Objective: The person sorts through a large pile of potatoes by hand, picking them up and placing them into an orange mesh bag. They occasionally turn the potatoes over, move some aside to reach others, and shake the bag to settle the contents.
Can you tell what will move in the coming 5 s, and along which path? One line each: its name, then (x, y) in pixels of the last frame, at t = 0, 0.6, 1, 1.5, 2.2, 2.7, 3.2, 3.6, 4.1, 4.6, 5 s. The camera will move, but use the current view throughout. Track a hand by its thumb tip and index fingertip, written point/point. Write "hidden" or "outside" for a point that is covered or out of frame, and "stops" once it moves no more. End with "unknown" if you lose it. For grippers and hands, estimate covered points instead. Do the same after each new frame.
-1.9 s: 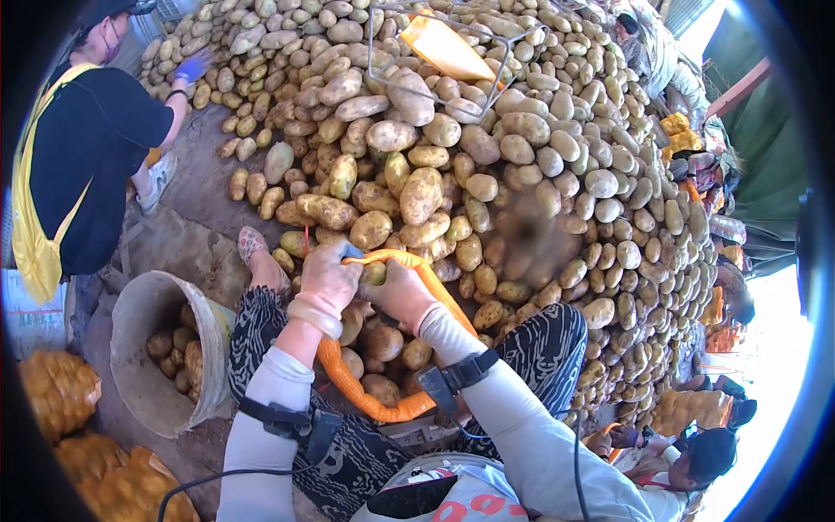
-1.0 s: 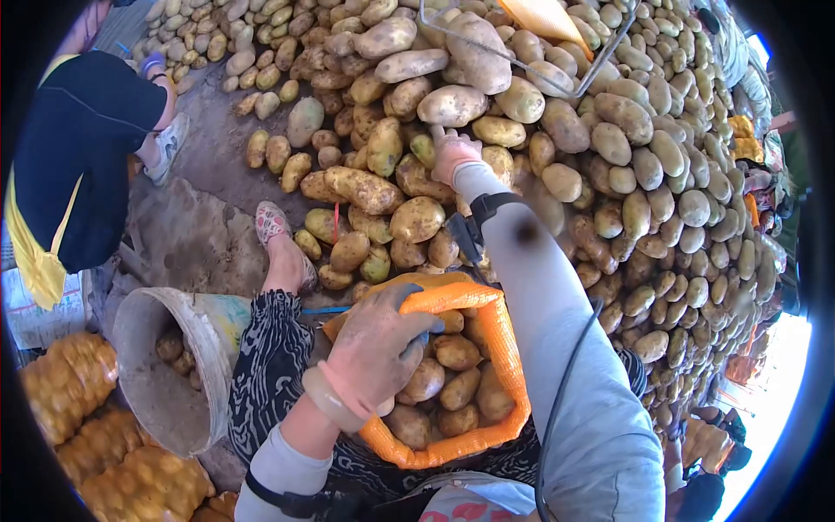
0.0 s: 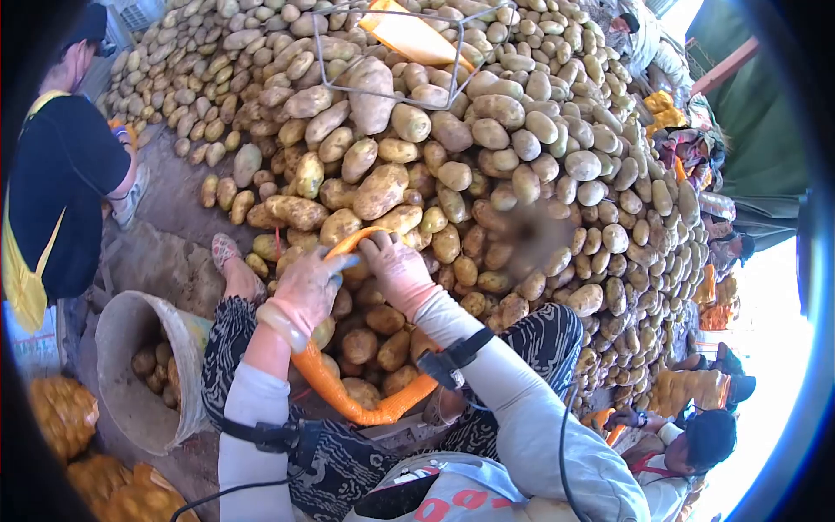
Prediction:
orange mesh bag: (365, 329) (370, 316) (373, 323) (370, 310) (363, 316) (364, 331) (369, 325) (371, 323) (377, 312) (374, 308) (370, 321)
greenish yellow potato: hidden (363, 259) (365, 260) (365, 261) (334, 274) stops
smooth tan oval potato: hidden (421, 194) (352, 302) (363, 296) stops
mottled golden oblong potato: hidden hidden hidden hidden hidden (416, 283) (392, 262) (396, 274) (391, 262) (394, 258) (406, 248)
left hand: (335, 279)/(349, 264) (336, 277)/(358, 262) (333, 279)/(355, 267) (332, 279)/(351, 266) (359, 283)/(352, 232) (359, 269)/(363, 231) (388, 287)/(392, 234) (410, 293)/(405, 248) (401, 280)/(392, 228) (391, 282)/(385, 229) (396, 307)/(374, 268)
right hand: (369, 272)/(367, 246) (411, 197)/(424, 178) (360, 327)/(363, 284) (397, 230)/(390, 216) (388, 245)/(393, 232) (420, 284)/(420, 244) (399, 281)/(404, 237) (408, 259)/(412, 258) (434, 219)/(435, 214) (426, 216)/(444, 204) (414, 298)/(426, 266)

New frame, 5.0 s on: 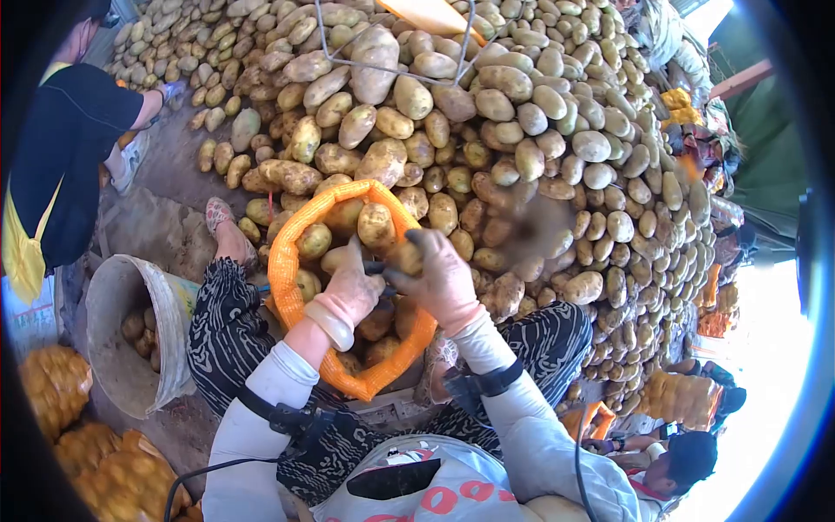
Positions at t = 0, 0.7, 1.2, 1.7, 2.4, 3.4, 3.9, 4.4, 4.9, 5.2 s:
orange mesh bag: (352, 290) (361, 274) (366, 265) (372, 269) (364, 287) (370, 286) (375, 292) (360, 299) (371, 310) (366, 292)
rounded golden potato: (407, 257) (407, 258) (424, 259) stops
yellow oval potato: hidden (463, 243) (467, 202) (389, 265) stops
large knobby brown potato: (504, 295) (504, 295) (504, 295) (504, 295) (478, 312) (463, 299) (509, 304) (376, 338) (287, 327) (279, 330)
left hand: (381, 277)/(361, 235) (411, 271)/(380, 235) (433, 316)/(420, 272) (421, 334)/(416, 291) (308, 352)/(299, 338) (326, 340)/(315, 325) (328, 333)/(315, 315) (291, 334)/(293, 326) (314, 389)/(298, 366) (317, 379)/(320, 356)
right hand: (397, 268)/(412, 235) (461, 236)/(469, 238) (447, 213)/(471, 189) (516, 264)/(527, 266) (480, 291)/(507, 281) (483, 297)/(479, 286) (555, 326)/(511, 279) (410, 334)/(371, 292) (291, 344)/(300, 302) (331, 326)/(301, 324)

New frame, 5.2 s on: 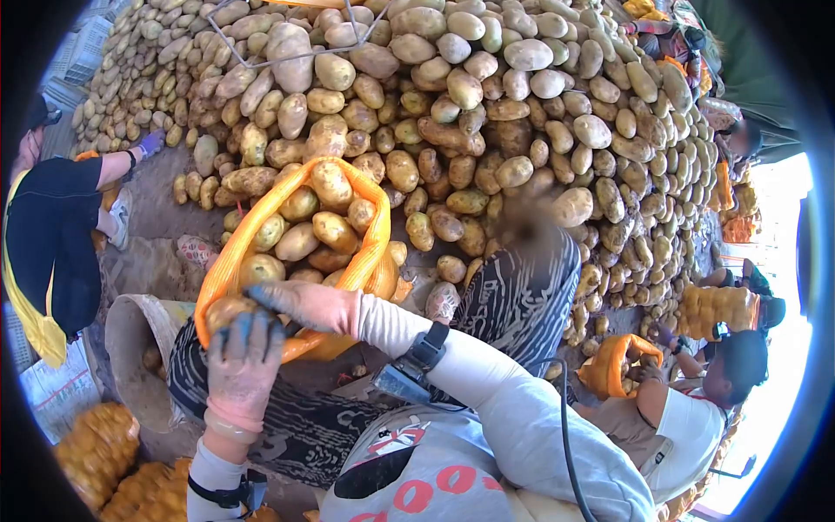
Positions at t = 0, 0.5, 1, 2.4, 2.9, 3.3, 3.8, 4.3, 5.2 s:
orange mesh bag: (300, 261) (295, 251) (287, 261) (281, 283) (294, 271) (283, 276) (295, 261) (285, 266) (278, 259)
large long yellow potato with a knob: (326, 137) (326, 137) (326, 137) (326, 137) (326, 137) (326, 137) (326, 137) (326, 137) (314, 154)
brown oblong potato: hidden hidden (292, 259) (290, 310) stops
green-tinged golden potato: hidden hidden hidden (285, 343) (284, 340) (278, 340) (288, 341) (278, 333) (269, 322)
brown oval potato: hidden hidden hidden hidden hidden hidden (278, 262) (302, 278) (302, 278)
left hand: (275, 354)/(268, 331) (269, 344)/(267, 328) (275, 356)/(268, 342) (271, 378)/(268, 367) (270, 384)/(272, 366) (279, 389)/(282, 356) (288, 377)/(287, 359) (285, 377)/(285, 353) (285, 353)/(279, 337)
right hand: (254, 297)/(246, 305) (436, 234)/(440, 220) (309, 291)/(283, 261) (299, 357)/(277, 317) (387, 196)/(385, 190) (435, 259)/(439, 246) (283, 280)/(267, 248) (384, 240)/(391, 224) (327, 152)/(305, 145)

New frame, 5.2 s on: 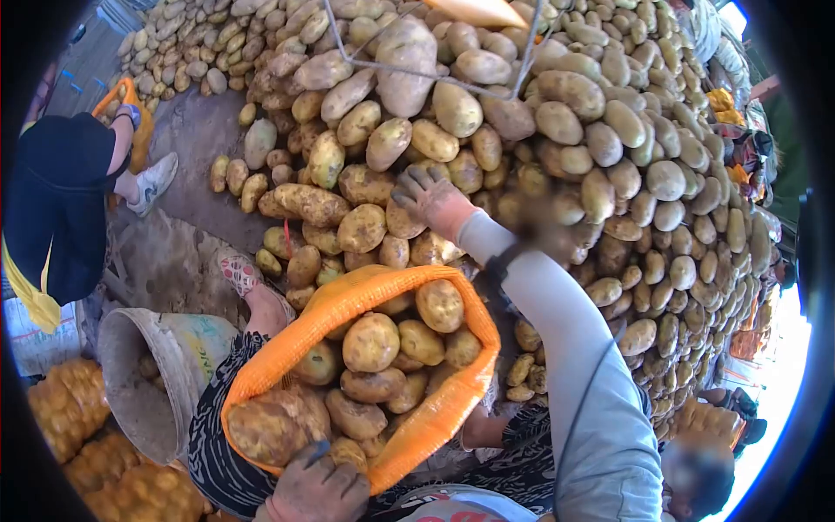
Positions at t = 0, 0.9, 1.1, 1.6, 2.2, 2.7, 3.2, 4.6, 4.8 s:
orange mesh bag: (363, 376) (380, 394) (374, 408) (341, 409) (355, 432) (389, 454) (381, 477) (363, 439) (370, 443)
large long yellow potato with a knob: (407, 209) (578, 274) (548, 338) (413, 402) (333, 476) hidden hidden hidden hidden
tan oblong potato: hidden hidden hidden hidden hidden hidden hidden (457, 427) (382, 399)
left hand: (365, 492)/(365, 482) (366, 496)/(370, 477) (369, 494)/(365, 473) (361, 497)/(366, 482) outside (390, 518)/(399, 508) (421, 501)/(433, 481) (420, 507)/(431, 504) (421, 510)/(428, 507)
right hand: (423, 209)/(398, 192) (611, 303)/(566, 273) (592, 387)/(550, 330) (484, 444)/(443, 340) (384, 500)/(370, 455) (422, 494)/(421, 462) (469, 496)/(469, 475) (468, 464)/(459, 432) (407, 444)/(384, 427)

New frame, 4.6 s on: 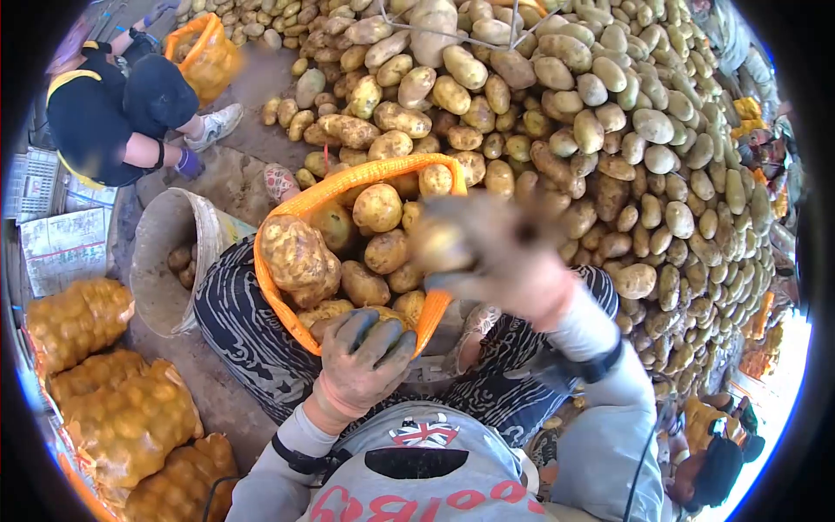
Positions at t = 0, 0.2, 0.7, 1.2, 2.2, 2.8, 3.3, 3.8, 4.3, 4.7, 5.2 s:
orange mesh bag: (360, 253) (365, 255) (369, 240) (362, 253) (383, 243) (359, 251) (352, 258) (383, 239) (390, 236) (375, 257) (398, 249)
tan oblong potato: (441, 244) (385, 254) (402, 283) (402, 283) (402, 283) (402, 283) (402, 283) (402, 283) (402, 283) hidden hidden
large green-patched potato: hidden hidden hidden hidden (574, 146) (492, 161) (402, 330) (394, 324) (386, 318) stops
large smooth pale potato: hidden hidden hidden hidden hidden hidden hidden (605, 146) (573, 151) (398, 243) (469, 266)
left hand: (400, 360)/(409, 340) (400, 361)/(406, 344) (400, 367)/(402, 340) (408, 361)/(408, 336) (403, 354)/(404, 339) (403, 355)/(408, 331) (401, 364)/(407, 350) (411, 360)/(410, 344) (397, 297)/(392, 261) (371, 254)/(364, 210) (457, 302)/(462, 246)
right hand: (447, 277)/(436, 213) (400, 296)/(382, 272) (566, 185)/(572, 185) (576, 163)/(575, 157) (545, 138)/(560, 130) (512, 172)/(503, 133) (421, 316)/(409, 306) (502, 207)/(495, 194) (572, 165)/(580, 135) (450, 266)/(475, 237) (486, 268)/(481, 248)

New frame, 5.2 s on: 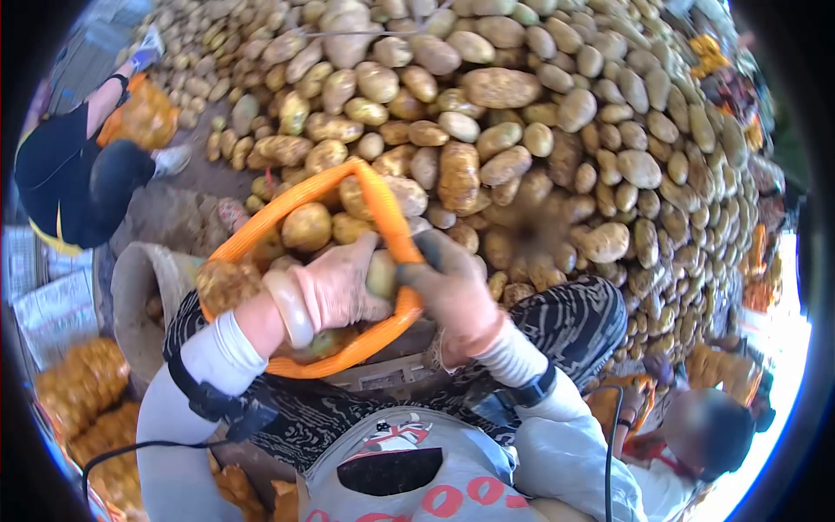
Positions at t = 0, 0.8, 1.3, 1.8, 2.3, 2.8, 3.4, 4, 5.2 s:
long pale beige potato: hidden hidden hidden (483, 160) (369, 230) (354, 231) (381, 222) (391, 219) (391, 219)
large greenish tan potato: hidden hidden hidden hidden hidden hidden hidden (433, 135) (379, 278)
left hand: (386, 310)/(385, 251) (359, 269)/(380, 251) (391, 337)/(369, 262) (375, 274)/(370, 232) (378, 260)/(352, 209) (374, 273)/(350, 202) (398, 274)/(363, 190) (400, 306)/(373, 234) (339, 289)/(340, 228)
right hand: (405, 271)/(400, 250) (409, 276)/(411, 258) (504, 175)/(496, 157) (466, 174)/(472, 155) (397, 196)/(414, 186) (402, 188)/(396, 185) (458, 148)/(460, 143) (437, 148)/(425, 97) (415, 102)/(422, 75)

